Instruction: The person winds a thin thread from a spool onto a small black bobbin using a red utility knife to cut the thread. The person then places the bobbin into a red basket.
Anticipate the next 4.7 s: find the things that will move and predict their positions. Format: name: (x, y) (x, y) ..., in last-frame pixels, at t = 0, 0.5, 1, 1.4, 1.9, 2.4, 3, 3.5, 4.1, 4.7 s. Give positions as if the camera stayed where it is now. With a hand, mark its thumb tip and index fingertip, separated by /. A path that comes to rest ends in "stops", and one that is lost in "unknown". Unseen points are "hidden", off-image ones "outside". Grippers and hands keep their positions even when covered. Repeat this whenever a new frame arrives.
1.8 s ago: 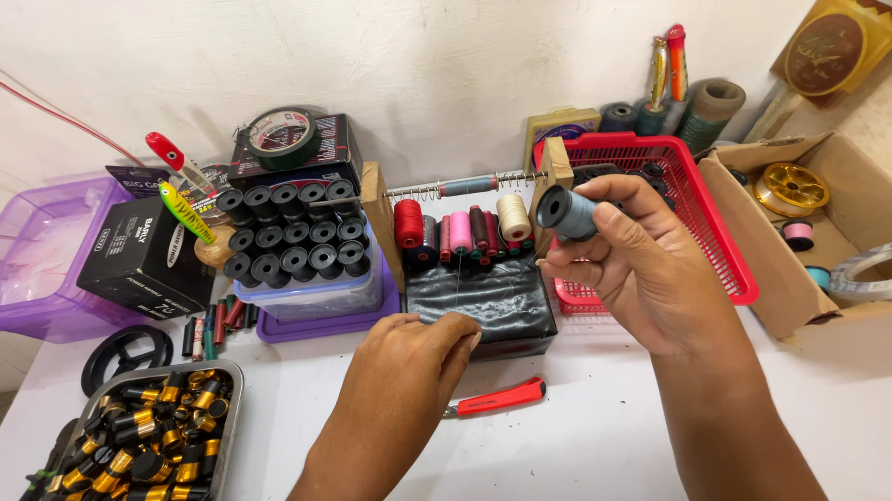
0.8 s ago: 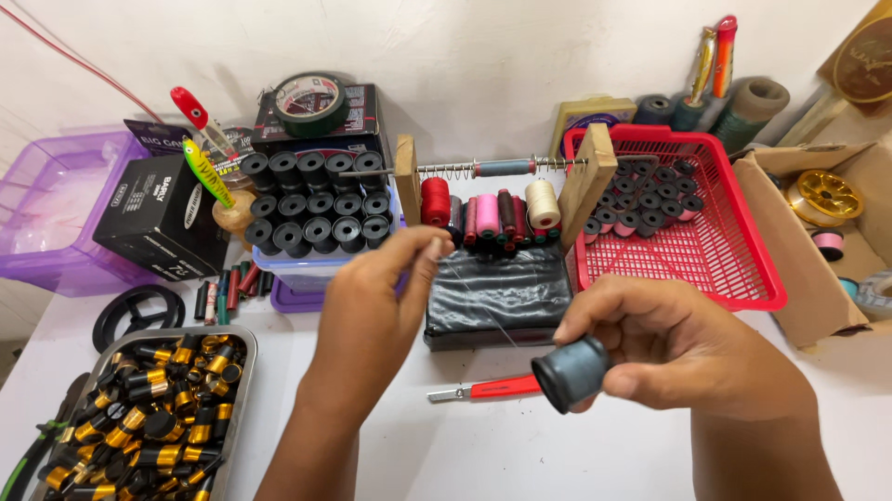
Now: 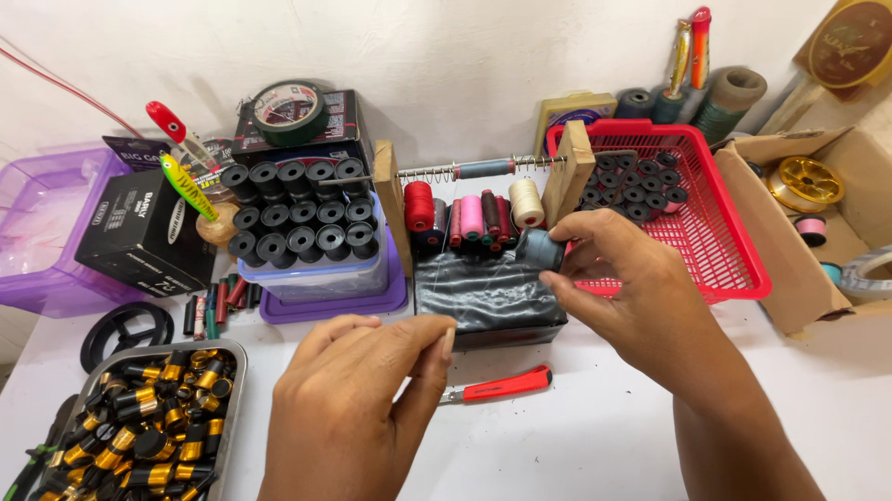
black bobbin with blue-grey thread: (541, 250) (582, 217) (580, 255) (550, 409) (540, 270) (571, 240) (588, 251) (581, 308) (530, 309) (594, 238)
left hand: (441, 338)/(447, 336) (461, 342)/(452, 350) (456, 316)/(449, 329) (437, 288)/(441, 285) (429, 332)/(435, 314) (454, 355)/(454, 351) (459, 324)/(455, 334) (460, 303)/(460, 307) (423, 315)/(420, 313) (453, 349)/(451, 353)
right hand: (547, 284)/(553, 247) (582, 249)/(607, 211) (607, 269)/(589, 247) (586, 421)/(556, 378) (547, 304)/(553, 265) (568, 276)/(592, 233) (619, 269)/(612, 241) (627, 315)/(585, 291) (541, 346)/(545, 307) (590, 277)/(624, 233)

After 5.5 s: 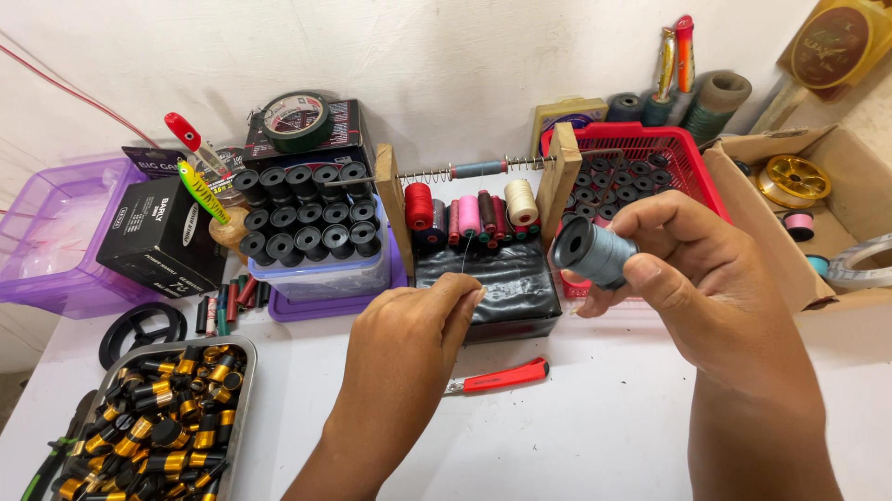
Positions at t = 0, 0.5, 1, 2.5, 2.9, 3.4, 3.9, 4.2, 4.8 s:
black bobbin with blue-grey thread: (594, 253) (562, 400) (540, 261) (574, 284) (553, 428) (546, 276) (572, 239) (578, 233) (635, 191)
left hand: (473, 296)/(468, 303) (451, 276)/(454, 270) (446, 316)/(449, 306) (468, 299)/(468, 304) (454, 284)/(458, 266) (445, 314)/(451, 297) (474, 341)/(470, 318) (484, 344)/(482, 328) (468, 335)/(465, 337)
right hand: (631, 259)/(612, 238) (596, 413)/(570, 371) (550, 294)/(556, 259) (609, 297)/(600, 269) (580, 445)/(571, 411) (557, 313)/(566, 274) (571, 272)/(600, 239) (580, 268)/(611, 228) (650, 213)/(674, 189)

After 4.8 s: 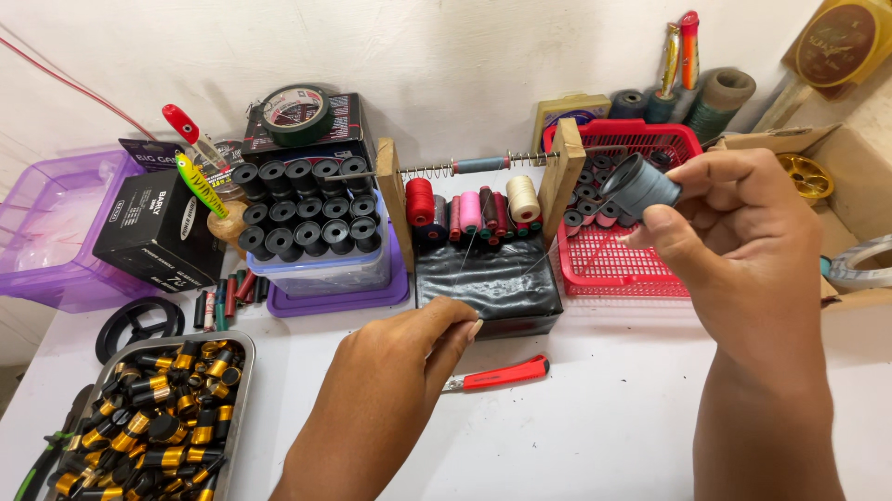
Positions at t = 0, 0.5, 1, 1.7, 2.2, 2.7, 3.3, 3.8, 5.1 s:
black bobbin with blue-grey thread: (641, 188) (614, 243) (544, 397) (552, 237) (565, 226) (575, 250) (573, 374) (531, 293) (564, 266)
left hand: (470, 333)/(467, 335) (466, 305)/(466, 312) (434, 284)/(442, 279) (468, 333)/(467, 330) (468, 325)/(466, 324) (473, 313)/(473, 312) (470, 302)/(473, 305) (447, 323)/(447, 317) (473, 326)/(475, 324)
right hand: (656, 211)/(681, 186) (662, 249)/(635, 228) (568, 416)/(560, 382) (554, 275)/(576, 237) (565, 261)/(598, 221) (596, 277)/(606, 238) (613, 389)/(592, 343) (543, 327)/(549, 293) (585, 299)/(601, 255)

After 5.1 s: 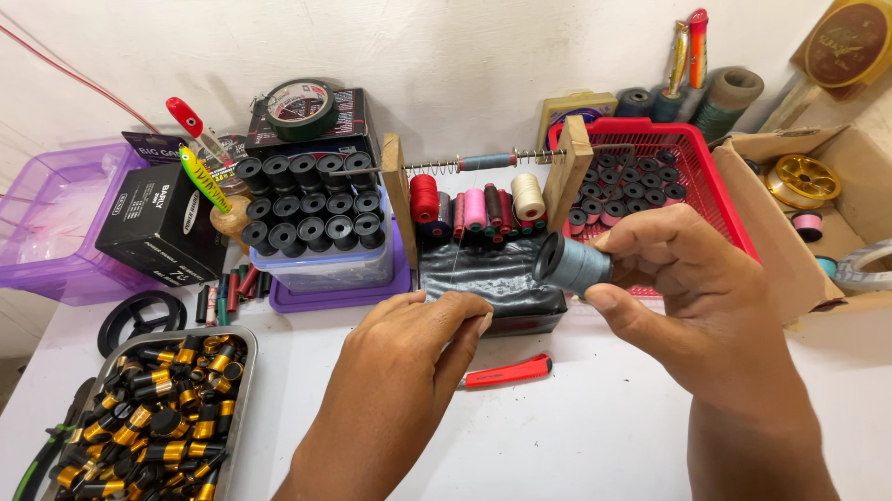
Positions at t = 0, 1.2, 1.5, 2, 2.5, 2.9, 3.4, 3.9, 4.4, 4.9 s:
black bobbin with blue-grey thread: (573, 264) (532, 274) (539, 268) (556, 245) (562, 254) (520, 289) (515, 334) (511, 346) stops
left hand: (480, 324)/(482, 322) (468, 313)/(471, 312) (470, 317)/(473, 315) (482, 324)/(484, 321) (506, 325)/(496, 328) (494, 350)/(493, 361) (479, 356)/(489, 366) (471, 349)/(484, 363) stops
right hand: (595, 299)/(611, 254) (539, 310)/(553, 285) (544, 302)/(558, 272) (560, 277)/(585, 238) (571, 285)/(555, 226) (525, 317)/(505, 251) (509, 350)/(523, 329) (508, 356)/(524, 348) stops

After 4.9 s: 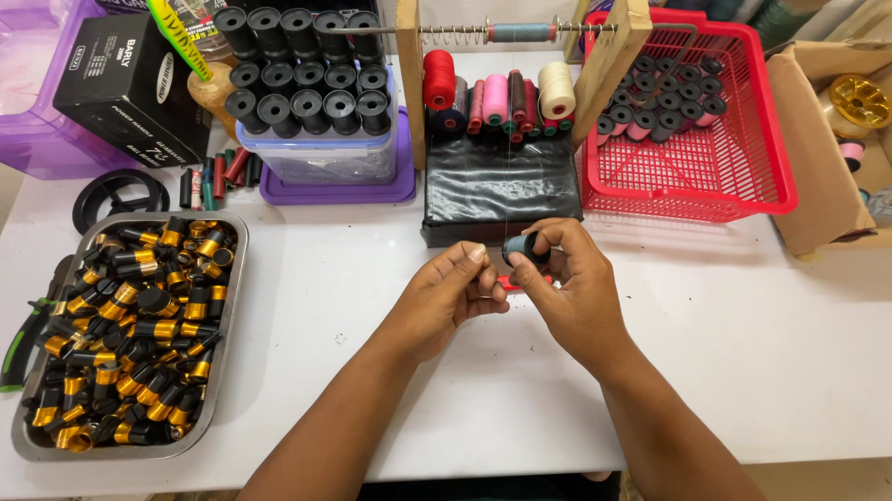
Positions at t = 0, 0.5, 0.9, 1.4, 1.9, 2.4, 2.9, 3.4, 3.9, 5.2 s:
black bobbin with blue-grey thread: (524, 250) (516, 251) (505, 258) (494, 270) (494, 277) (497, 275) (494, 267) (495, 258) (497, 258) (502, 276)
left hand: (479, 250)/(487, 267) (472, 246)/(482, 265) (467, 245)/(484, 256) (470, 246)/(481, 259) (475, 247)/(488, 262) (482, 253)/(494, 270) (487, 257)/(497, 275) (465, 241)/(474, 234) (489, 261)/(492, 237) (494, 275)/(496, 269)
right hand: (521, 256)/(542, 254) (517, 263)/(534, 251) (513, 271)/(518, 240) (501, 279)/(498, 247) (513, 279)/(504, 249) (517, 286)/(514, 254) (510, 278)/(509, 247) (511, 274)/(514, 241) (527, 256)/(520, 203) (508, 126)/(558, 185)

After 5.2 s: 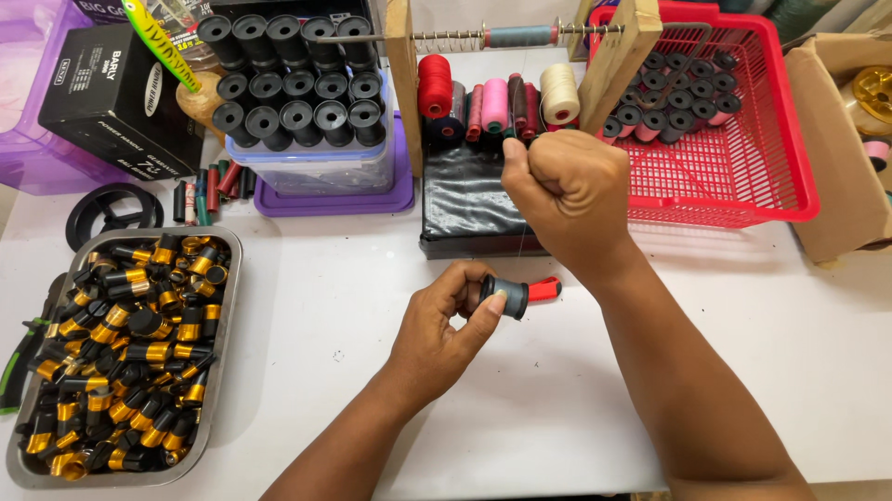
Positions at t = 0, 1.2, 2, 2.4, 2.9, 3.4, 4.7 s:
black bobbin with blue-grey thread: (505, 296) (501, 297) (468, 305) (466, 301) (466, 298) (463, 295) (472, 302)
red utility knife: (527, 292) (527, 292) (527, 292) (527, 292) (527, 292) (527, 292) (524, 270)
left hand: (496, 296)/(498, 288) (493, 298)/(496, 286) (458, 303)/(466, 298) (455, 295)/(463, 287) (454, 293)/(465, 285) (449, 292)/(463, 274) (464, 314)/(470, 278)
right hand: (507, 139)/(562, 202) (483, 157)/(515, 174) (522, 269)/(531, 279) (527, 264)/(537, 272) (529, 260)/(539, 273) (517, 294)/(520, 271) (537, 269)/(530, 259)

